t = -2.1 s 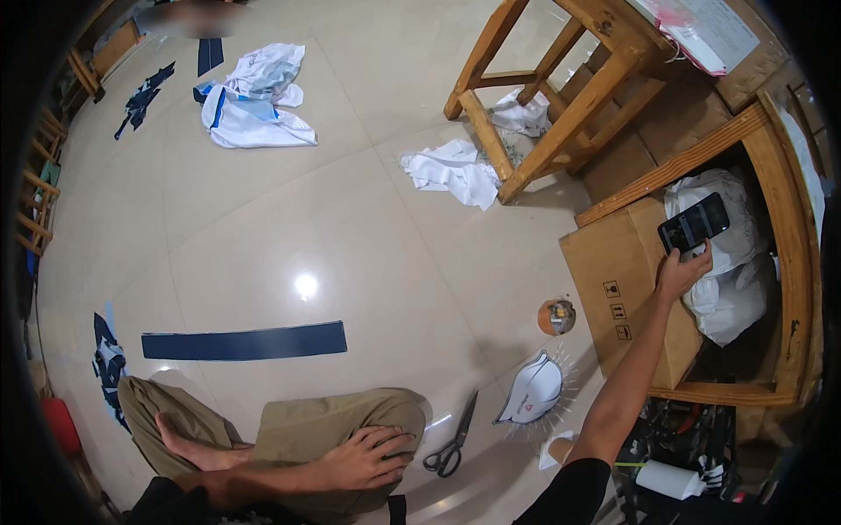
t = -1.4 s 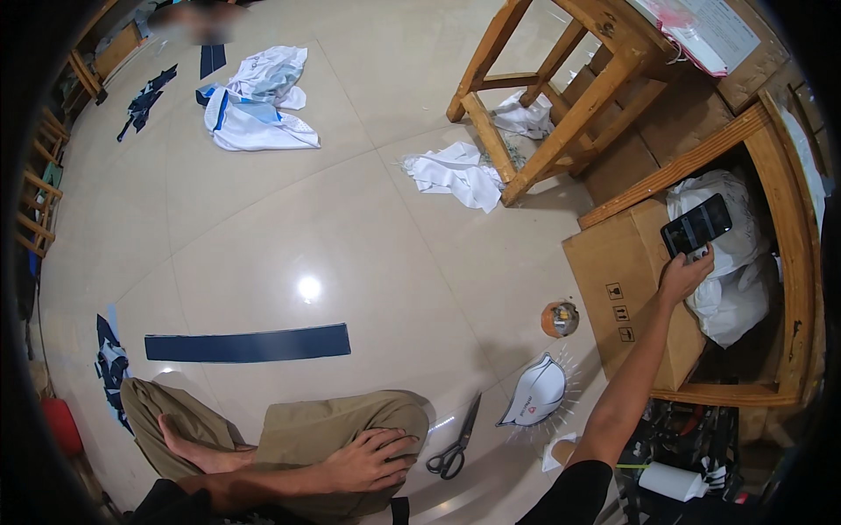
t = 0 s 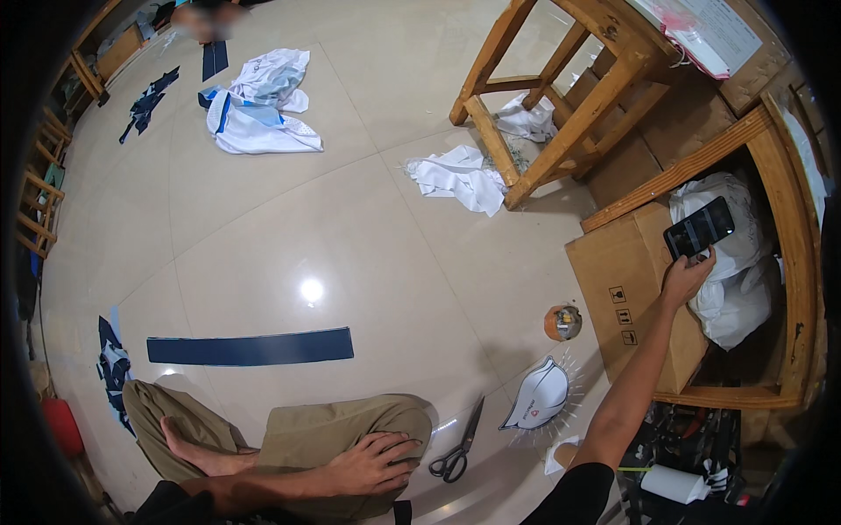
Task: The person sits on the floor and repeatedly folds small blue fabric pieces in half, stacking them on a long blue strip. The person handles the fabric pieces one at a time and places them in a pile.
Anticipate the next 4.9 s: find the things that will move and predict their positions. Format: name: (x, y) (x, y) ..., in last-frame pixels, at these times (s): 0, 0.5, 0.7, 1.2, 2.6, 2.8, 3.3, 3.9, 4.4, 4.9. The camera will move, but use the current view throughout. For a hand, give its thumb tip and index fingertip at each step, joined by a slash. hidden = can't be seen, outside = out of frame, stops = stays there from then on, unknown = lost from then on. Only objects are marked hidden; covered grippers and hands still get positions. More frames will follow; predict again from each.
right hand: (687, 259)/(709, 247) (687, 260)/(709, 247) (687, 260)/(709, 248) (686, 261)/(700, 254) (685, 262)/(707, 244) (685, 259)/(711, 239) (664, 258)/(676, 243) (377, 348)/(377, 345) stops

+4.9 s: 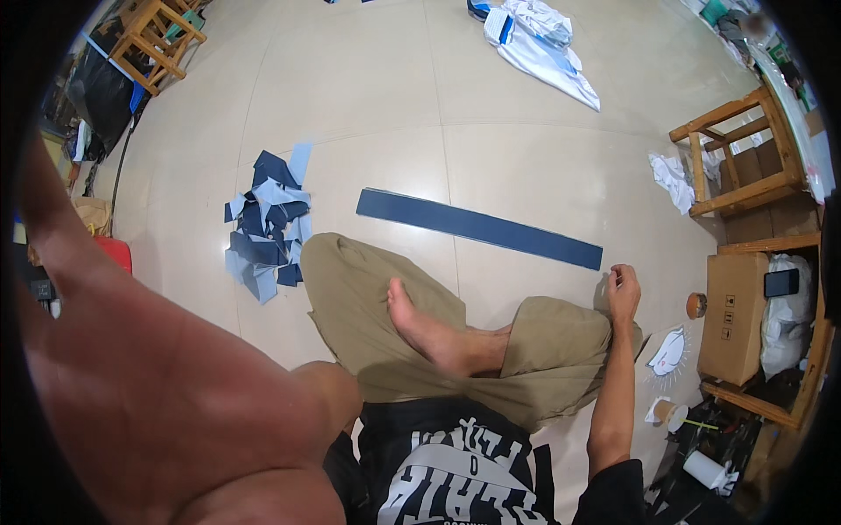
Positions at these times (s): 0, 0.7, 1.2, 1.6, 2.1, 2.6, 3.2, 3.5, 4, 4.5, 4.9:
blue fabric strip: hidden (259, 273) (256, 267) (299, 306) (368, 306) (393, 351) (389, 269) (395, 277) (426, 393) (461, 322) (481, 232)
right hand: (613, 272)/(614, 269) (609, 271)/(609, 269) (568, 267)/(566, 263) (355, 347)/(342, 305) (397, 360)/(371, 357) (518, 391)/(511, 405) (469, 320)/(466, 315) (402, 348)/(402, 327) (516, 428)/(510, 413) (585, 353)/(585, 346) (580, 258)/(585, 257)

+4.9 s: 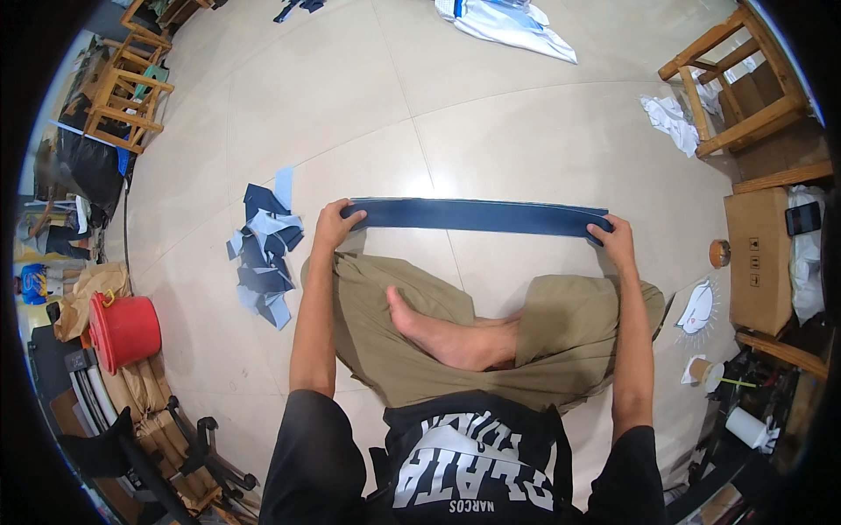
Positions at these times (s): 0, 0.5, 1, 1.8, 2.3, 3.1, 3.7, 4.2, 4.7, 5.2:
blue fabric strip: hidden hidden hidden hidden (285, 228) (375, 298) (396, 294) (401, 327) (424, 335) (463, 249)
left hand: (364, 215)/(353, 208) (354, 213)/(345, 202) (355, 210)/(346, 193) (351, 210)/(344, 197) (301, 245)/(293, 247) (364, 313)/(353, 315) (327, 273)/(336, 286) (321, 337)/(309, 333) (356, 291)/(355, 271) (325, 220)/(331, 217)
right hand: (590, 227)/(596, 224) (598, 220)/(606, 218) (605, 221)/(611, 220) (609, 220)/(614, 219) (615, 215)/(617, 214) (403, 339)/(409, 312) (460, 315)/(465, 316) (476, 365)/(473, 353) (509, 387)/(504, 368) (602, 266)/(608, 259)

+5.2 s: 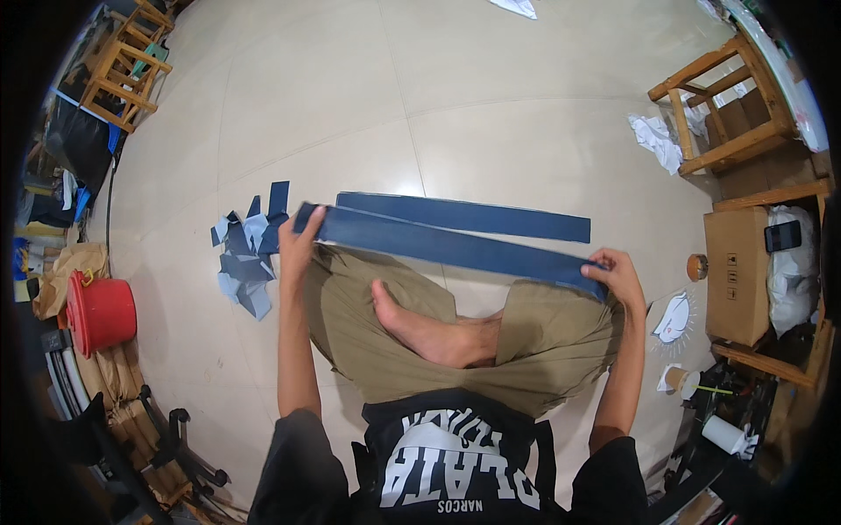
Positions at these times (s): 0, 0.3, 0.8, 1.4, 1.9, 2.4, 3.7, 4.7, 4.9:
blue fabric strip: (451, 248) (469, 219) (473, 219) (471, 215) (473, 215) (463, 214) stops
blue fabric strip: hidden hidden hidden hidden hidden hidden (260, 296) (322, 319) (390, 300)
left hand: (319, 208)/(324, 206) (363, 204)/(355, 200) (348, 200)/(340, 196) (342, 208)/(334, 196) (338, 209)/(331, 198) (269, 262)/(260, 261) (251, 272)/(249, 295) (213, 207)/(213, 233) (310, 266)/(292, 255)
right hand: (584, 272)/(590, 266) (574, 239)/(579, 226) (584, 232)/(591, 218) (584, 231)/(592, 215) (586, 232)/(594, 219) (588, 223)/(591, 216) (564, 239)/(565, 233) (439, 412)/(425, 405) (456, 382)/(440, 352)

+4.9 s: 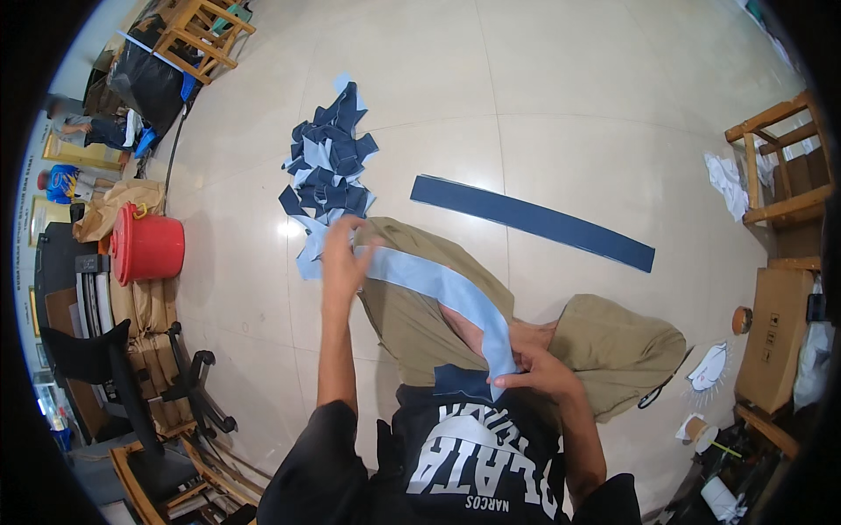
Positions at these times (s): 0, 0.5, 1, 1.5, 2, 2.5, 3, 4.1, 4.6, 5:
blue fabric strip: (453, 289) (515, 309) (488, 346) (550, 315) (545, 226) (530, 219) (541, 222) stops
blue fabric strip: hidden hidden hidden hidden hidden hidden hidden (325, 244) (350, 259) (471, 290)
left hand: (379, 241)/(363, 226) (474, 378)/(497, 363) (508, 364)/(512, 385) (440, 343)/(452, 336) (436, 200)/(432, 194) (421, 189)/(407, 188) (412, 187)/(403, 189) (319, 258)/(315, 261) (307, 273)/(275, 259) (440, 369)/(446, 342)
right hand: (499, 381)/(489, 349) (653, 317)/(607, 275) (510, 342)/(483, 335) (669, 280)/(656, 257) (642, 248)/(646, 248) (639, 249)/(641, 249) (644, 256)/(649, 262) (653, 258)/(654, 259) (469, 277)/(459, 274) (514, 244)/(486, 225)

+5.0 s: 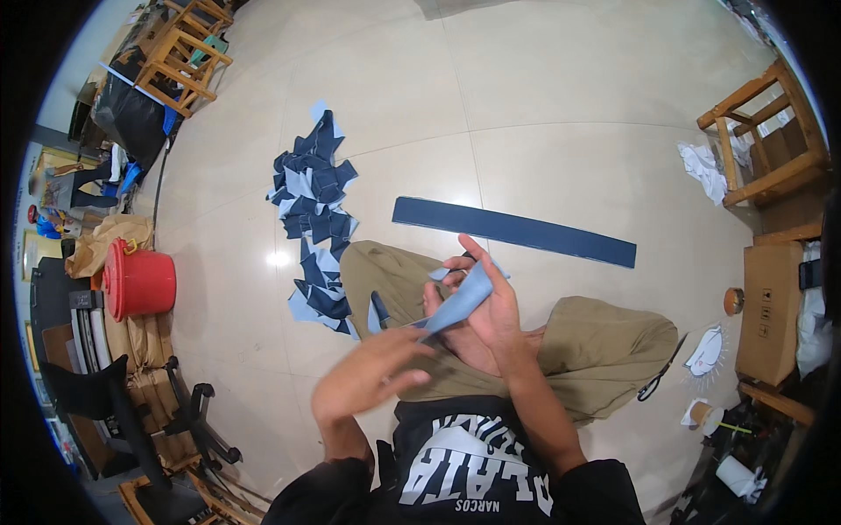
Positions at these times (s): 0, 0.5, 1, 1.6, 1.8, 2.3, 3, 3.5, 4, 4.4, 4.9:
blue fabric strip: (453, 304) (461, 324) (465, 324) (496, 311) (514, 306) (521, 328) (500, 310) (461, 298) (514, 233) stops
left hand: (430, 381)/(433, 356) outside (405, 511)/(464, 522) (517, 311)/(491, 267) (527, 320)/(515, 307) (479, 346)/(475, 343) (532, 317)/(533, 295) (352, 205)/(387, 187) (408, 196)/(405, 192) (405, 212)/(396, 202) (392, 214)/(383, 202)
right hand: (490, 256)/(462, 241) (486, 281)/(456, 274) (496, 280)/(468, 272) (523, 280)/(497, 261) (546, 281)/(524, 259) (625, 288)/(608, 271) (531, 343)/(534, 318) (508, 338)/(492, 344) (613, 268)/(615, 272) (622, 253)/(625, 257) (627, 254)/(633, 257)

